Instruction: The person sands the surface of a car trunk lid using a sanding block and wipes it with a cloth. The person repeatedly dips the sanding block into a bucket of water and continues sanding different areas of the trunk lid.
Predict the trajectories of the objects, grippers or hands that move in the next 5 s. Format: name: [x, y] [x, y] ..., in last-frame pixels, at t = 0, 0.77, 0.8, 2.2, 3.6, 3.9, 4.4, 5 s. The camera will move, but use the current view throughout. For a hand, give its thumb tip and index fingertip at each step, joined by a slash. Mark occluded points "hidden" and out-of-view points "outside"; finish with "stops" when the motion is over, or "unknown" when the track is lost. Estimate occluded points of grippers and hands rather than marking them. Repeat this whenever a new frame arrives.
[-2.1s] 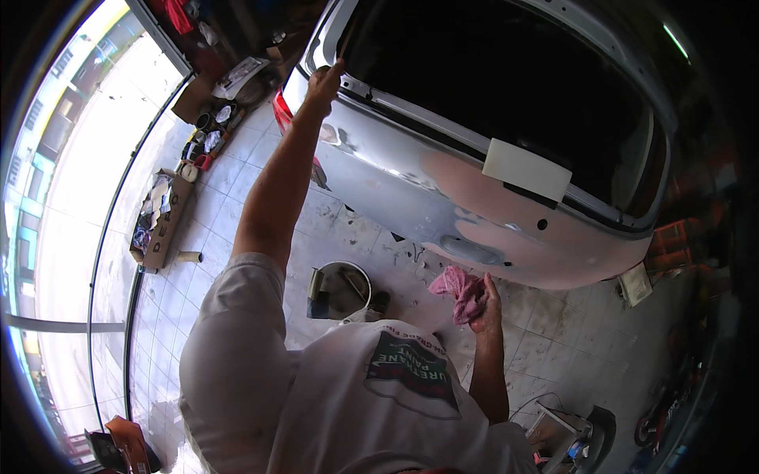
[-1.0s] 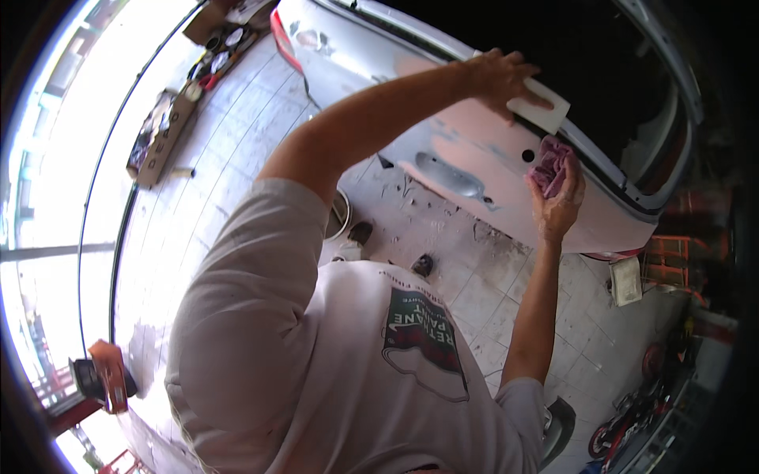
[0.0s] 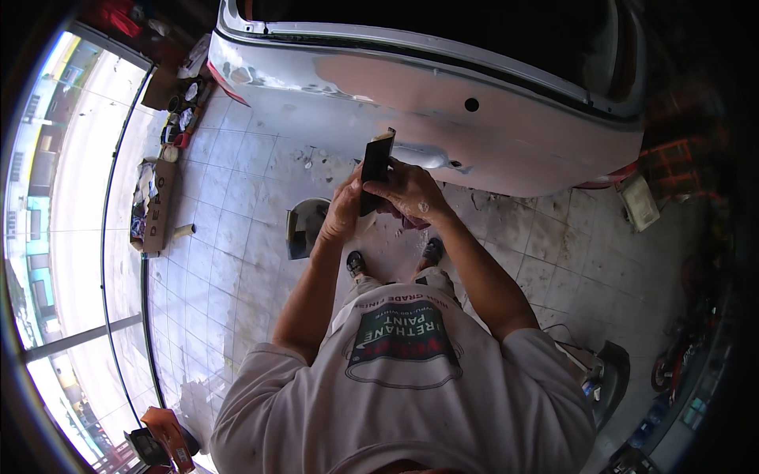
white sanding block with black sandpaper: [376, 172] [325, 252] [328, 250] [318, 189] [491, 333] [558, 179] [561, 151] [620, 171]
pink cloth: [406, 213] [333, 241] [335, 238] [358, 156] [614, 137] [624, 108] [610, 106] [622, 119]
left hand: [356, 183]/[384, 169] [312, 253]/[326, 247] [315, 250]/[327, 244] [291, 200]/[326, 163] [493, 337]/[491, 326] [585, 178]/[577, 163] [587, 150]/[587, 131] [632, 144]/[627, 131]
right hand: [365, 190]/[377, 170] [312, 222]/[329, 206] [317, 219]/[334, 200] [344, 123]/[331, 135] [614, 137]/[613, 132] [624, 122]/[622, 102] [614, 124]/[609, 109] [628, 123]/[619, 122]

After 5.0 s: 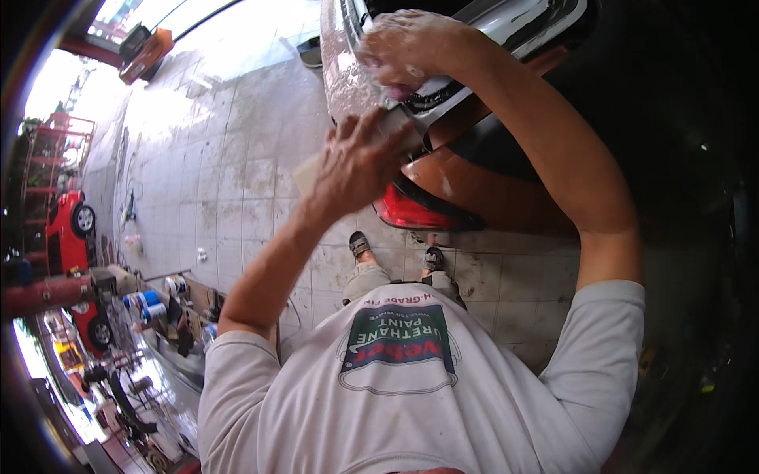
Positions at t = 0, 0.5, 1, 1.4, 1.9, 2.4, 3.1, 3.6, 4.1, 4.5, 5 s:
white sanding block with black sandpaper: [358, 152] [354, 163] [332, 115] [314, 47] [307, 54] [298, 38] [320, 70] [313, 2] outside [323, 89] [298, 106]
pink cloth: [391, 77] [402, 79] [397, 78] [401, 66] [397, 67] [397, 66] [414, 67] [414, 66] [422, 69] [413, 45] [387, 4]
left hand: [401, 153]/[408, 125] [400, 155]/[405, 130] [366, 113]/[376, 93] [340, 47]/[347, 32] [335, 65]/[350, 52] [329, 40]/[341, 29] [349, 86]/[370, 69] [336, 8]/[350, 1] outside [345, 106]/[361, 77] [302, 126]/[311, 94]
right hand: [376, 70]/[366, 55] [395, 64]/[396, 48] [386, 64]/[381, 45] [404, 74]/[400, 50] [403, 78]/[400, 56] [405, 75]/[398, 56] [422, 82]/[417, 61] [422, 85]/[411, 67] [428, 89]/[417, 67] [415, 59]/[403, 42] [380, 4]/outside

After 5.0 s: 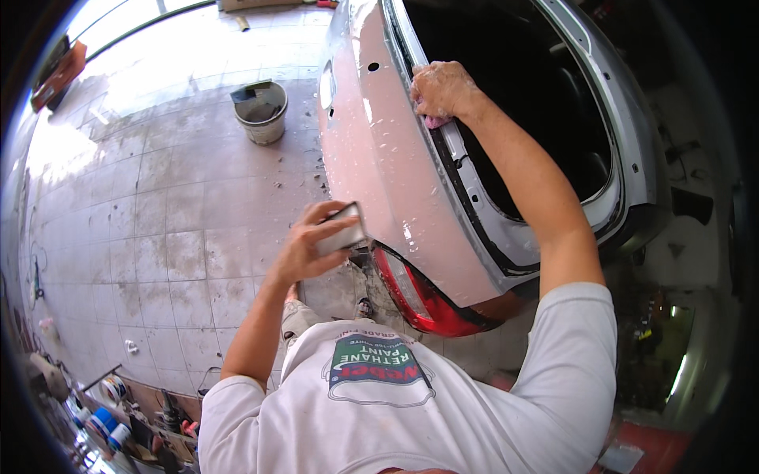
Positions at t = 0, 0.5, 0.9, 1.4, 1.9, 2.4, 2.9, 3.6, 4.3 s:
white sanding block with black sandpaper: [336, 232] [292, 228] [300, 242] [252, 215] [247, 208] [247, 206] [244, 217] [370, 166] [350, 122]
pink cloth: [431, 109] [420, 110] [417, 104] [437, 120] [428, 111] [434, 129] [439, 139] [456, 128] [436, 123]
left hand: [343, 258]/[356, 220] [298, 250]/[308, 216] [305, 263]/[311, 231] [255, 234]/[262, 206] [249, 226]/[259, 199] [250, 225]/[261, 198] [243, 234]/[253, 209] [423, 182]/[433, 165] [396, 138]/[402, 124]
right hand: [423, 107]/[422, 97] [416, 99]/[414, 88] [416, 99]/[414, 96] [439, 121]/[422, 103] [432, 117]/[423, 111] [432, 113]/[427, 109] [435, 147]/[440, 144] [449, 111]/[453, 106] [439, 110]/[437, 100]

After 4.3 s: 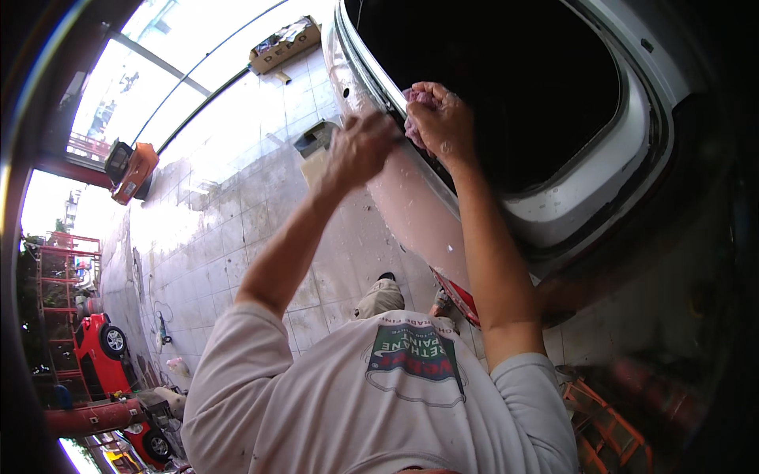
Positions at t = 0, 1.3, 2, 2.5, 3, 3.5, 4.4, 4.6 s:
white sanding block with black sandpaper: [346, 150] [330, 101] [386, 167] [347, 98] [356, 99] [353, 89] [341, 84] [320, 45]
pink cloth: [419, 116] [428, 116] [398, 152] [397, 132] [333, 38] [395, 128] [359, 70] [370, 94]
left hand: [396, 146]/[398, 130] [366, 92]/[366, 80] [417, 202]/[432, 184] [378, 101]/[372, 76] [375, 115]/[384, 94] [371, 107]/[375, 82] [370, 78]/[366, 54] [347, 34]/[346, 21]
right hand: [412, 104]/[411, 93] [419, 117]/[420, 94] [397, 132]/[395, 121] [395, 143]/[388, 125] [336, 37]/[335, 33] [389, 136]/[389, 129] [358, 68]/[359, 62] [370, 101]/[366, 91]

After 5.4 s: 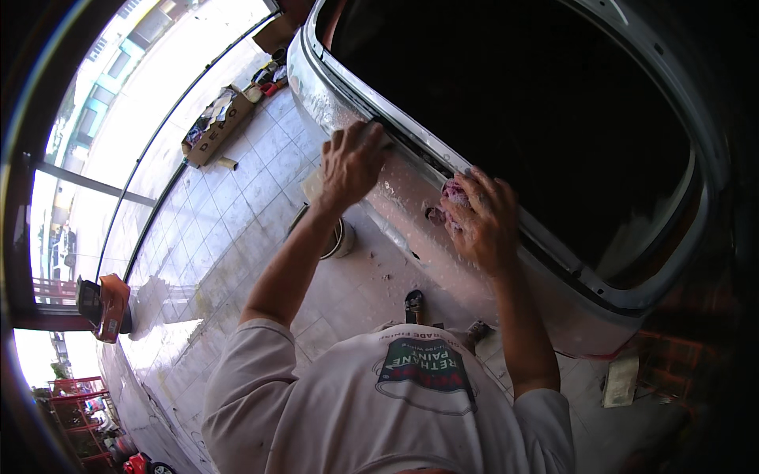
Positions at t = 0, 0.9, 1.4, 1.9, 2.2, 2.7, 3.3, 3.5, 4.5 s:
white sanding block with black sandpaper: [346, 165] [401, 199] [396, 205] [497, 292] [396, 234] [391, 223] [460, 284] [525, 316] [553, 324]
pink cloth: [452, 204] [467, 210] [458, 211] [579, 305] [603, 317] [606, 318] [475, 238] [515, 258] [641, 283]
left hand: [386, 155]/[379, 125] [439, 222]/[450, 196] [426, 215]/[427, 185] [521, 305]/[541, 291] [437, 217]/[430, 198] [416, 209]/[406, 185] [488, 261]/[481, 242] [536, 308]/[549, 294] [569, 303]/[580, 288]
right hand: [454, 217]/[447, 201] [466, 227]/[454, 213] [463, 225]/[449, 215] [577, 320]/[571, 313] [589, 330]/[598, 315] [596, 325]/[603, 314] [470, 250]/[460, 224] [516, 272]/[501, 248] [634, 285]/[641, 279]

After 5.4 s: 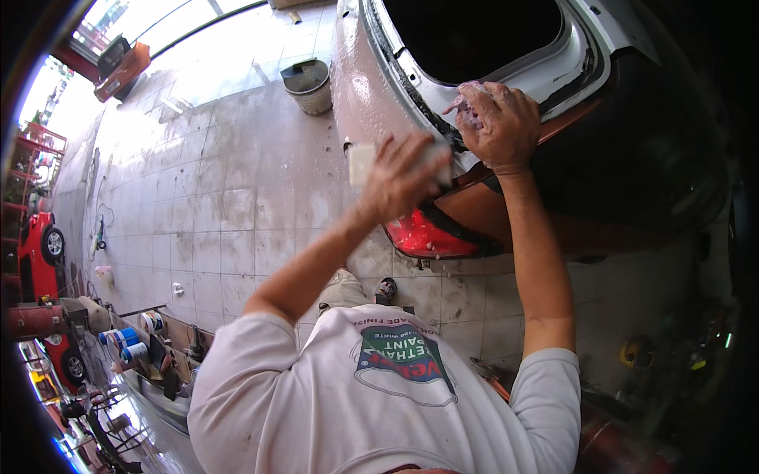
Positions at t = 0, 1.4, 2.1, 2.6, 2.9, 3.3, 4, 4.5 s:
white sanding block with black sandpaper: [397, 165] [343, 110] [379, 186] [369, 176] [359, 143] [336, 78] [352, 96] [345, 81]
pink cloth: [468, 108] [468, 101] [398, 63] [395, 64] [392, 64] [383, 64] [404, 79] outside
left hand: [429, 173]/[440, 141] [376, 110]/[361, 78] [415, 177]/[394, 143] [397, 154]/[373, 130] [382, 125]/[358, 111] [357, 65]/[338, 63] [372, 77]/[353, 63] [369, 73]/[351, 48]
right hand: [461, 108]/[462, 86] [465, 105]/[459, 85] [393, 73]/[404, 56] [386, 64]/[394, 55] [385, 63]/[390, 56] [379, 61]/[384, 56] [408, 78]/[399, 65] [360, 2]/outside

